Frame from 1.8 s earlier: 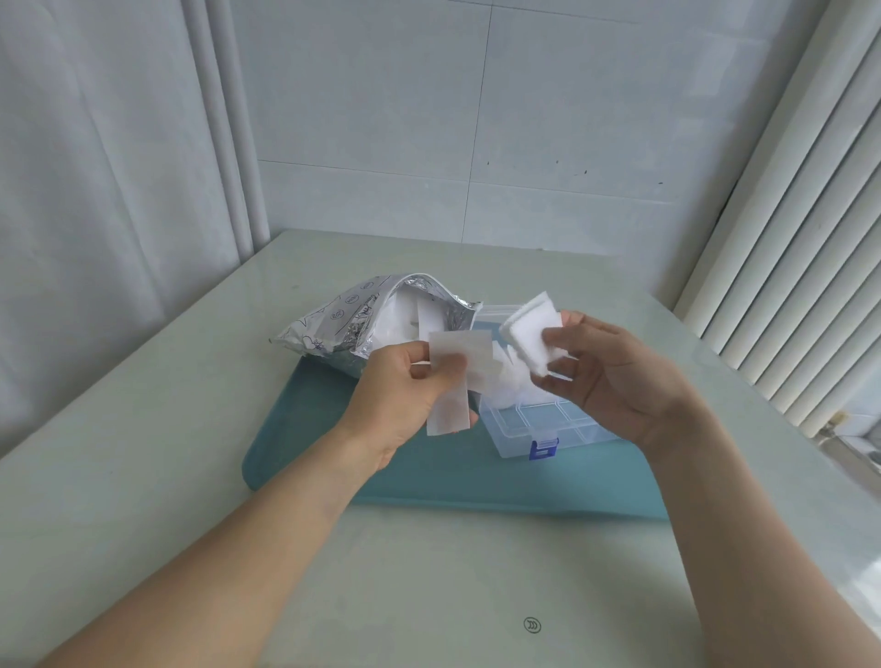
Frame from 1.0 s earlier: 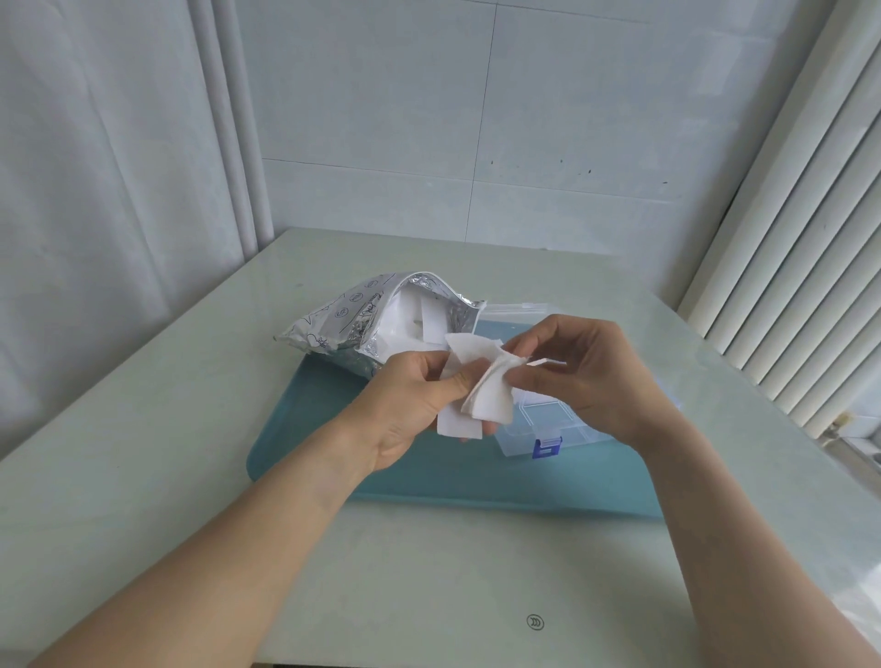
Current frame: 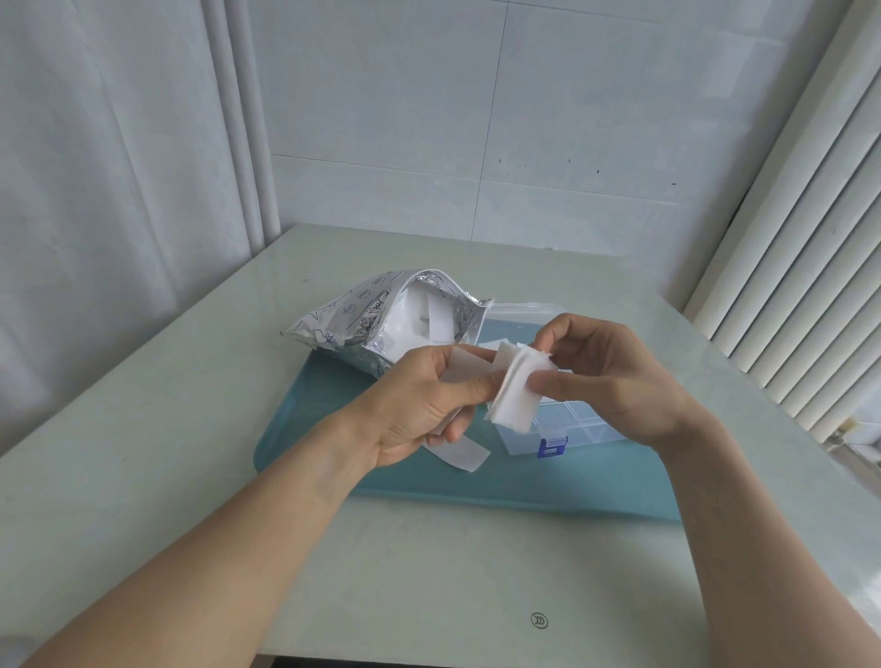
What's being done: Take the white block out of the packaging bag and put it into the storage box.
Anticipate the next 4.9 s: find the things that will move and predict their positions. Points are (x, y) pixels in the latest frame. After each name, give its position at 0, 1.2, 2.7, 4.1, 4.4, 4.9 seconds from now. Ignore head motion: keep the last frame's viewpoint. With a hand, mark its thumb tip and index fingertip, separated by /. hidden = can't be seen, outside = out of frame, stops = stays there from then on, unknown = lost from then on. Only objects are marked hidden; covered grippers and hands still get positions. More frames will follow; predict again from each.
stack of white pads: (504, 384) (481, 365) (425, 341) (400, 341) (409, 358) (417, 381)
single white pad: (460, 452) (460, 452) (460, 452) (445, 447) (463, 341) hidden
left hand: (506, 380)/(514, 373) (461, 334)/(477, 388) (442, 333)/(457, 319) (427, 329)/(435, 325) (437, 315)/(448, 340) (454, 364)/(466, 370)
right hand: (528, 383)/(539, 361) (493, 364)/(506, 336) (461, 393)/(477, 385) (453, 458)/(430, 425) (447, 367)/(467, 353) (414, 389)/(449, 339)

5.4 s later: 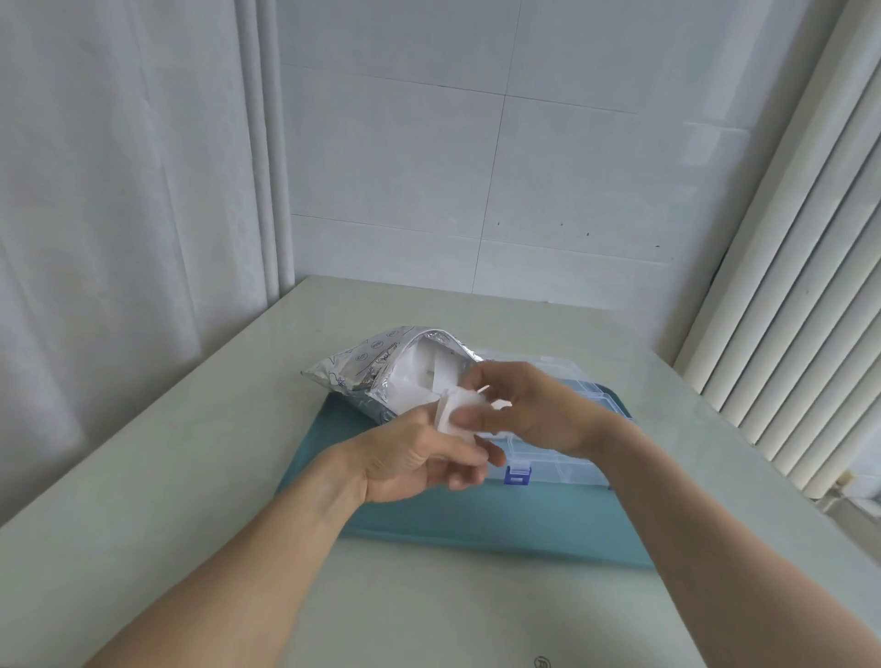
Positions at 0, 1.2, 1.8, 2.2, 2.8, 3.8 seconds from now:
stack of white pads: (460, 413) (524, 408) (527, 406) (526, 404) (523, 407) (496, 416)
left hand: (490, 464)/(506, 428) (516, 428)/(521, 386) (518, 429)/(526, 390) (518, 433)/(518, 408) (511, 424)/(503, 403) (407, 354)/(395, 341)
right hand: (458, 415)/(466, 405) (533, 393)/(531, 395) (528, 397)/(539, 389) (529, 407)/(518, 390) (526, 412)/(507, 394) (463, 377)/(459, 370)

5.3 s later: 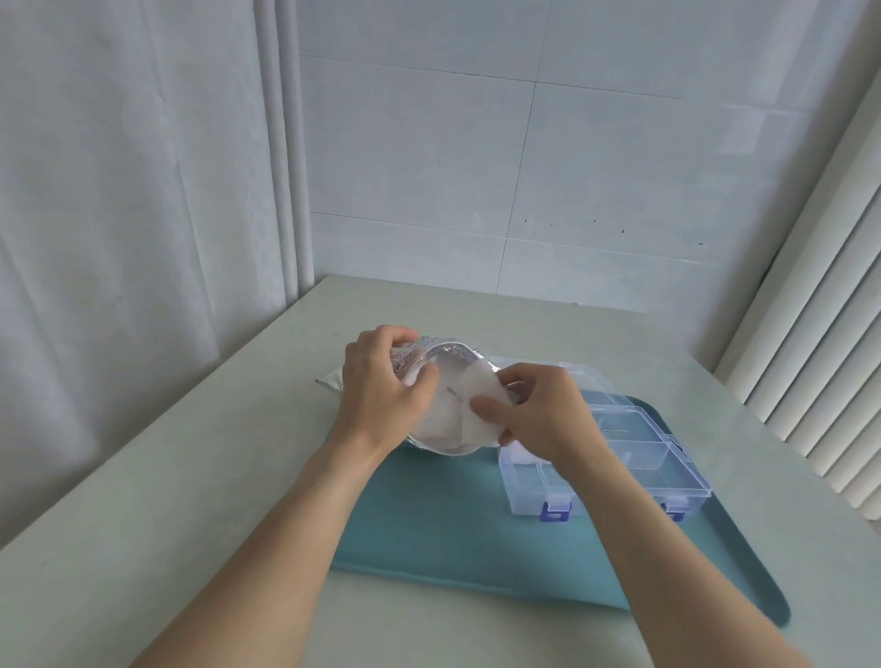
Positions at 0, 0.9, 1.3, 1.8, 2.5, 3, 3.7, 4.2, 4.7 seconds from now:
silver foil packaging bag: (427, 390) (451, 401) stops
stack of white pads: (480, 399) (554, 403) (557, 402) (534, 407) (533, 403) (533, 416) (507, 432) (496, 442) (512, 455)
left hand: (430, 363)/(420, 340) (528, 420)/(544, 407) (505, 407)/(519, 415) (516, 397)/(520, 399) (524, 417)/(529, 399) (508, 403)/(524, 401) (522, 381)/(532, 397) (518, 382)/(516, 402) (573, 432)/(571, 429)
right hand: (479, 404)/(488, 396) (559, 395)/(546, 395) (578, 394)/(567, 390) (539, 419)/(556, 430) (542, 421)/(560, 417) (542, 417)/(530, 406) (481, 450)/(492, 407) (482, 466)/(500, 430) (500, 494)/(505, 376)

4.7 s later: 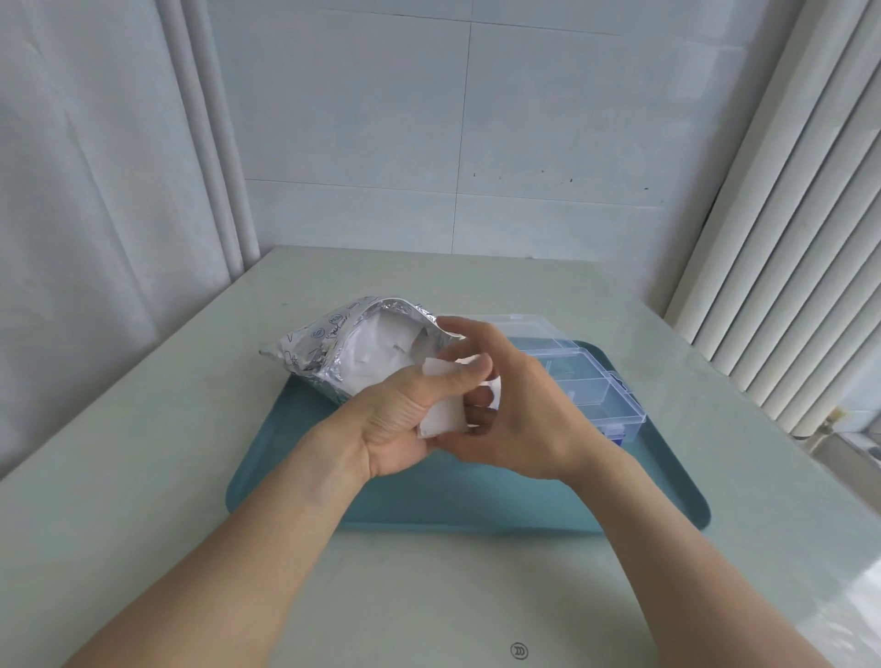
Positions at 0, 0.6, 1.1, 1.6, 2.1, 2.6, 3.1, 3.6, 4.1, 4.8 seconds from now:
silver foil packaging bag: (357, 344) (357, 344) (357, 344) (357, 344) (357, 344) (342, 356) (335, 363) (349, 362) (358, 363) (356, 365)
stack of white pads: (443, 398) (457, 410) (562, 320) (545, 381) (531, 387) stops
left hand: (500, 370)/(505, 370) (481, 463)/(477, 449) (520, 378)/(513, 367) (529, 408)/(512, 379) (408, 309)/(399, 294) (351, 314)/(353, 323) (343, 308)/(353, 326) (394, 318)/(396, 293) (383, 337)/(398, 296) (395, 325)/(402, 303)
right hand: (439, 438)/(437, 324) (473, 412)/(463, 403) (577, 329)/(565, 324) (548, 376)/(559, 373) (508, 313)/(505, 318) (352, 372)/(393, 345) (371, 360)/(395, 325) (408, 336)/(421, 323) (414, 338)/(412, 330) (434, 327)/(432, 330)

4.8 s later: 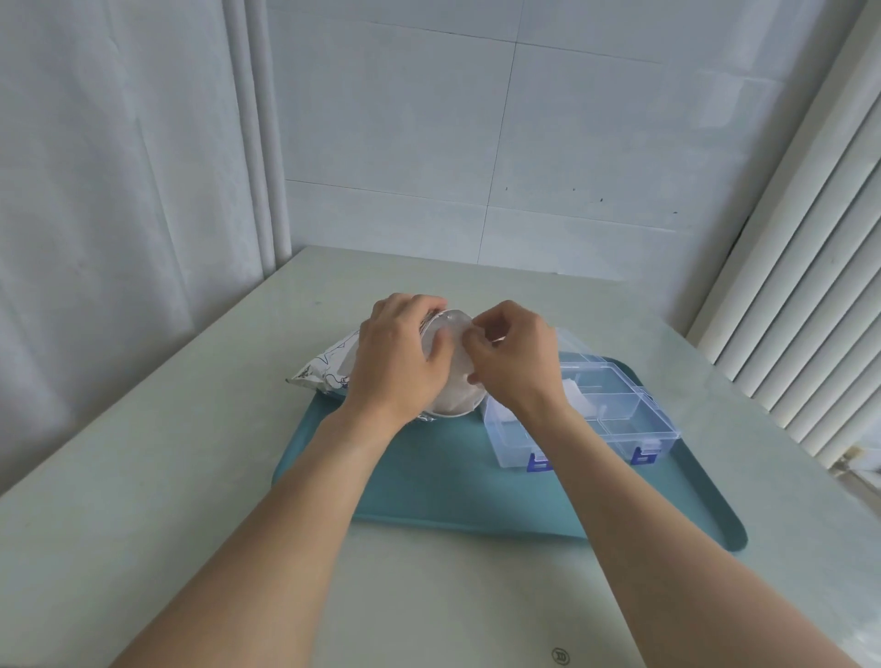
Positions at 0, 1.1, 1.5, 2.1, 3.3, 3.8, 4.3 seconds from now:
stack of white pads: (461, 361) (562, 349) (520, 360) (532, 410) (534, 406) (551, 379) (532, 404)
left hand: (443, 328)/(448, 307) (502, 364)/(490, 381) (547, 352)/(553, 358) (568, 389)/(582, 395) (543, 386)/(570, 399) (532, 382)/(546, 386) (546, 399)/(550, 410)
right hand: (477, 333)/(475, 336) (570, 358)/(568, 359) (535, 366)/(543, 373) (557, 364)/(555, 375) (552, 409)/(556, 393) (601, 357)/(604, 362) (555, 368)/(579, 413)

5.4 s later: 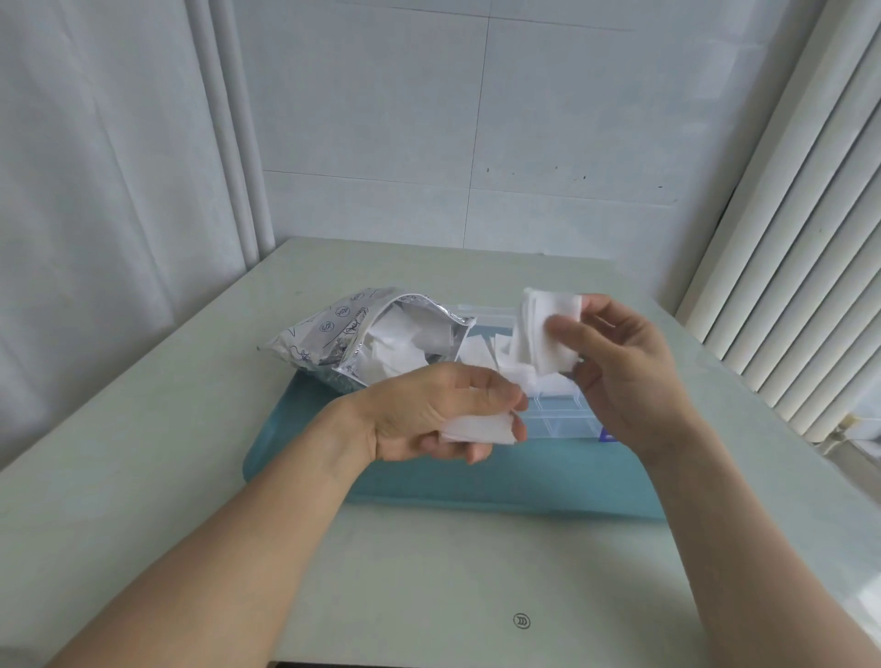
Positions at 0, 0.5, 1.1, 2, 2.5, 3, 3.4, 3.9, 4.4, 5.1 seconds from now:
stack of white pads: (545, 333) (512, 346) (512, 335) (489, 329) (503, 329) (502, 358) (504, 379) (513, 385) (513, 383) (505, 358)
left hand: (525, 393)/(520, 406) (487, 361)/(509, 343) (495, 349)/(512, 344) (472, 339)/(464, 329) (472, 330)/(490, 335) (503, 337)/(540, 365) (519, 384)/(522, 404) (522, 391)/(539, 402) (498, 359)/(531, 384) (517, 357)/(551, 387)
right hand: (554, 327)/(560, 315) (541, 332)/(548, 321) (561, 313)/(570, 328) (539, 323)/(550, 337) (553, 321)/(549, 333) (511, 342)/(525, 376) (539, 318)/(525, 335) (578, 299)/(565, 311) (512, 371)/(526, 339) (513, 364)/(521, 355)

